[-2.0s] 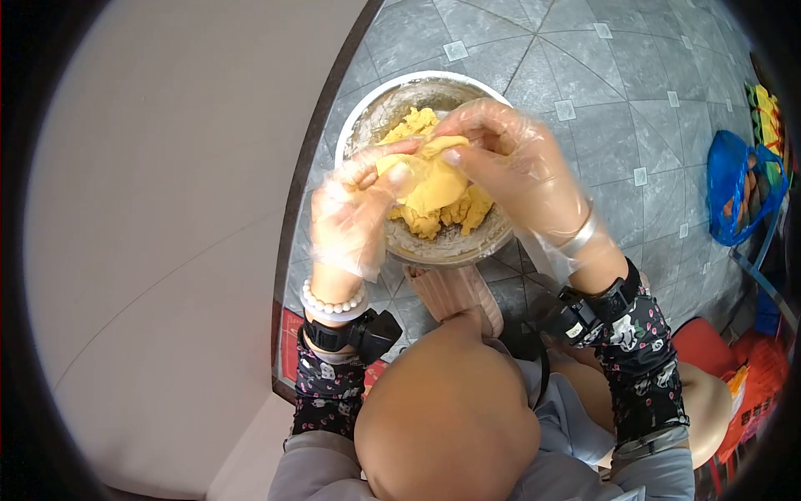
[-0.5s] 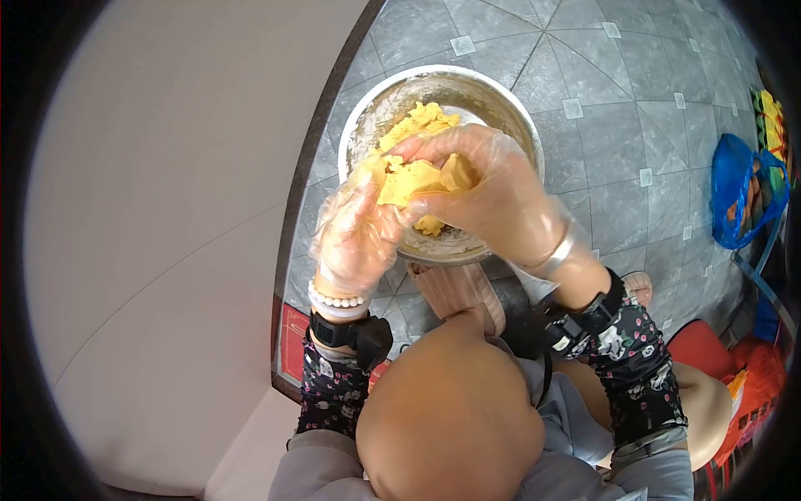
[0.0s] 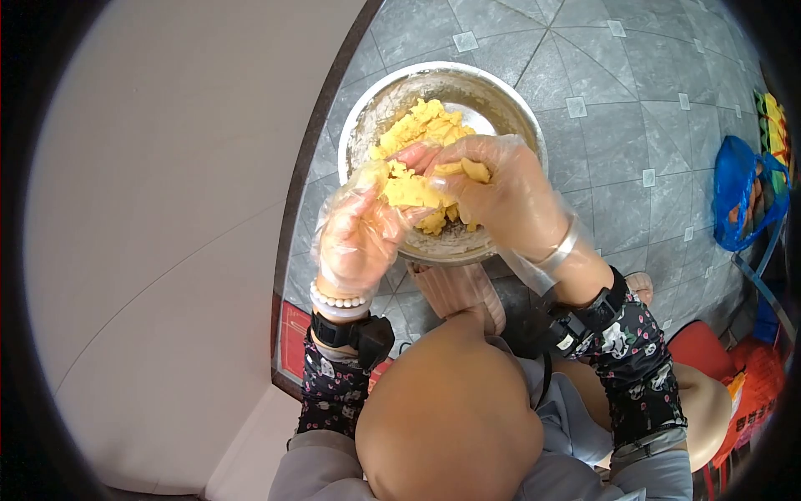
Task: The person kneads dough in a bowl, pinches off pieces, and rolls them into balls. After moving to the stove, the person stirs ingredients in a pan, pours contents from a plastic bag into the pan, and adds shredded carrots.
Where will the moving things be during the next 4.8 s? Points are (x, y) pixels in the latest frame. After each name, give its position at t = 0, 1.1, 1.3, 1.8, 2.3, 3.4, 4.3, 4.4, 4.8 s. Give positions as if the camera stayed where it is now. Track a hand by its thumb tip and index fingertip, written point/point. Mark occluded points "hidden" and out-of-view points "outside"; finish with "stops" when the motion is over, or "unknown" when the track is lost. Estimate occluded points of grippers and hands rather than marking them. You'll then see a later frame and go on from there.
yellow dough: (423, 173) (418, 171) (426, 170) (434, 171) (428, 193) (443, 164) (436, 171) stops
left hand: (367, 180)/(406, 154) (389, 195)/(388, 170) (403, 180)/(391, 161) (415, 145)/(401, 124) (419, 196)/(423, 167) (436, 171)/(440, 150) (407, 166)/(409, 148) (409, 159)/(410, 144) (424, 166)/(420, 153)
right hand: (440, 178)/(430, 169) (454, 190)/(435, 181) (452, 161)/(443, 137) (438, 121)/(451, 119) (446, 186)/(443, 172) (466, 146)/(473, 139) (452, 124)/(452, 125) (447, 127)/(448, 127) (444, 152)/(442, 153)

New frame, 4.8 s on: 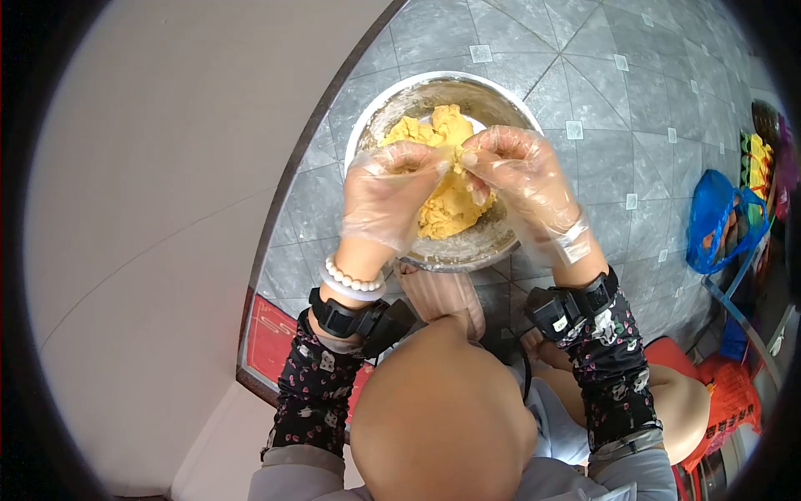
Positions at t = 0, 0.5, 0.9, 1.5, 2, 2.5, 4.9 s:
yellow dough: (444, 175) (444, 175) (444, 175) (429, 178) (464, 192) (465, 192) hidden
large steel mixing bowl: (447, 172) (447, 172) (447, 172) (447, 172) (481, 187) (480, 197) hidden
left hand: (443, 169)/(440, 156) (429, 179)/(442, 168) (430, 177)/(441, 159) (405, 173)/(403, 166) (446, 201)/(457, 142) (455, 174)/(468, 138) unknown
right hand: (470, 158)/(465, 159) (488, 172)/(471, 178) (476, 174)/(474, 179) (435, 131)/(429, 127) (476, 218)/(473, 200) (479, 198)/(479, 182) unknown

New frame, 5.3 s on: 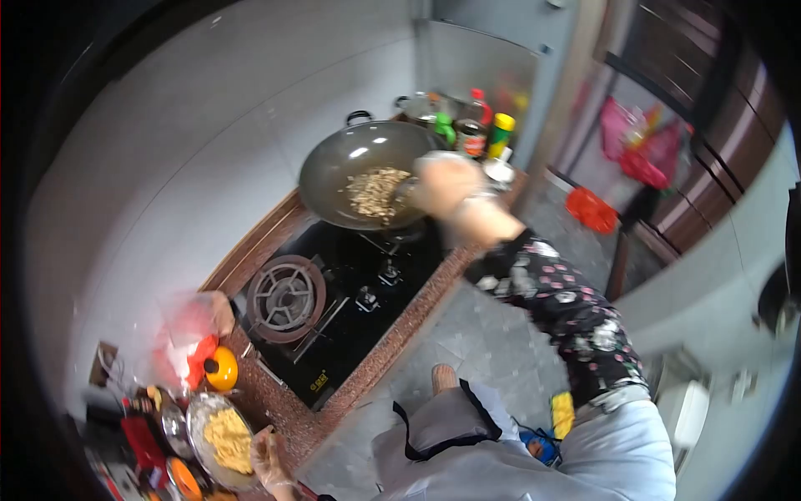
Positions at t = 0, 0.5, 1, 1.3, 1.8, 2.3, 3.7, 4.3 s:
metal spatula: (408, 190) (405, 164) (413, 177) (412, 186) (368, 181) (386, 190) (381, 204) (385, 214)
clear zip bag of dried shrimp: (198, 323) (198, 323) (198, 323) (198, 323) (198, 323) (198, 323) (182, 313) (146, 332)
left hand: (270, 435)/(264, 429) (284, 416)/(277, 412) (285, 417)/(279, 414) (263, 403)/(257, 399) (230, 402)/(227, 397) (222, 389)/(221, 385) (163, 331)/(165, 330) (129, 371)/(128, 362)
right hand: (417, 191)/(428, 185) (429, 164)/(425, 154) (440, 174)/(436, 167) (434, 179)/(427, 171) (374, 180)/(374, 172) (407, 184)/(406, 176) (405, 208)/(413, 190) (422, 213)/(424, 201)

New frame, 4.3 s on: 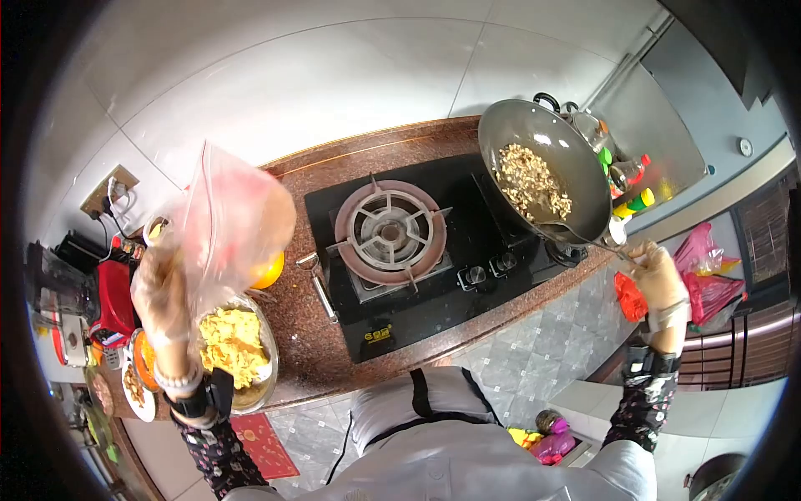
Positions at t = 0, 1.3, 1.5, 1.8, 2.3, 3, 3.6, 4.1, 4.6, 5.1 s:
metal spatula: (588, 243) (592, 186) (583, 203) (585, 212) stops
clear zip bag of dried shrimp: (235, 223) (355, 345) (344, 347) (334, 353) (320, 369) (326, 359) (377, 345) (387, 349) (362, 339) (357, 341)
left hand: (175, 265)/(178, 252) (318, 374)/(308, 360) (330, 369)/(303, 347) (339, 380)/(317, 355) (325, 403)/(297, 372) (310, 395)/(269, 376) (310, 390)/(321, 344) (292, 361)/(306, 354) (249, 383)/(269, 343) (268, 410)/(256, 379)
right hand: (622, 267)/(631, 260) (618, 213)/(622, 205) (607, 232)/(614, 225) (537, 280)/(539, 278) (502, 260)/(506, 253) (365, 352)/(370, 342) (404, 390)/(418, 393) (440, 394)/(444, 379) (436, 414)/(413, 393) (471, 413)/(441, 391)

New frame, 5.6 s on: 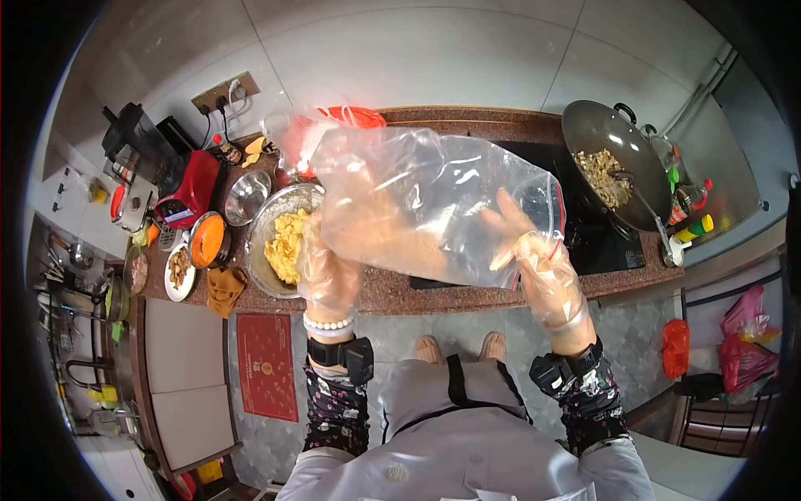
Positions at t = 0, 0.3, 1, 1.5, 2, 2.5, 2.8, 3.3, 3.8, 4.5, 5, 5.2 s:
clear zip bag of dried shrimp: (436, 204) (446, 202) (439, 197) (427, 216) (455, 206) (540, 196) (596, 180) (606, 139) (595, 133) (643, 163) (635, 183) (626, 165)
left hand: (307, 237)/(321, 194) (354, 242)/(351, 203) (369, 227)/(393, 212) (394, 241)/(408, 223) (423, 233)/(439, 218) (504, 221)/(514, 209) (557, 198)/(567, 186) (587, 155)/(593, 147) (579, 158)/(580, 150) (620, 173)/(616, 164) (591, 172)/(613, 165) (588, 166)/(604, 157)
right hand: (523, 252)/(497, 257) (516, 258)/(496, 263) (486, 261)/(474, 232) (463, 297)/(444, 281) (498, 266)/(488, 230) (556, 230)/(541, 200) (603, 221)/(588, 199) (639, 149)/(633, 139) (630, 151)/(624, 145) (658, 183)/(641, 158) (626, 216)/(610, 195) (634, 188)/(620, 177)

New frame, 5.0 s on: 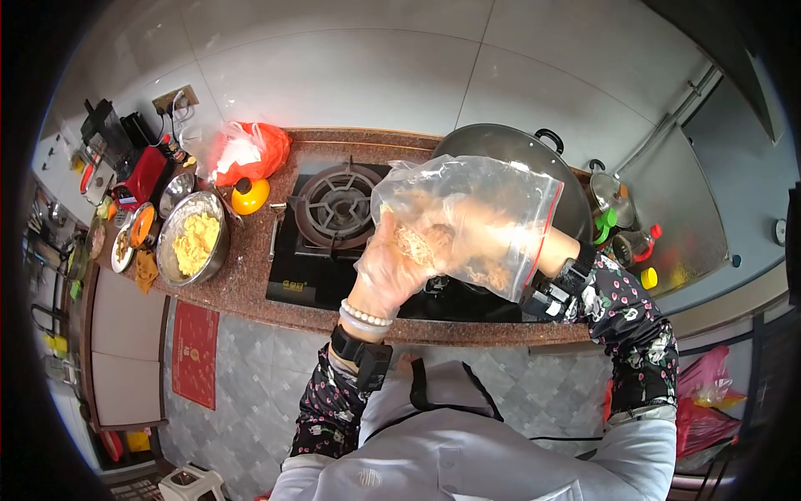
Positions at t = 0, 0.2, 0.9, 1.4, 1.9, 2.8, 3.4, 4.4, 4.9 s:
metal spatula: (541, 259) (541, 259) (541, 259) (541, 259) (541, 259) (541, 259) (541, 259) (541, 259) (553, 223)
clear zip bag of dried shrimp: (466, 223) (447, 199) (414, 166) (341, 188) (236, 157) (168, 130) (140, 142) (170, 155) (170, 155)
left hand: (386, 207)/(433, 199) (368, 200)/(419, 189) (340, 188)/(380, 169) (283, 226)/(314, 205) (214, 196)/(239, 178) (178, 168)/(161, 147) (150, 154)/(150, 148) (173, 198)/(172, 178) (225, 237)/(218, 214)
right hand: (436, 265)/(420, 237) (451, 230)/(437, 214) (521, 174)/(521, 167) (519, 203)/(517, 182) (233, 151)/(250, 154) (148, 131)/(157, 138) (242, 144)/(246, 160) (539, 239)/(543, 225) (565, 244)/(573, 233)

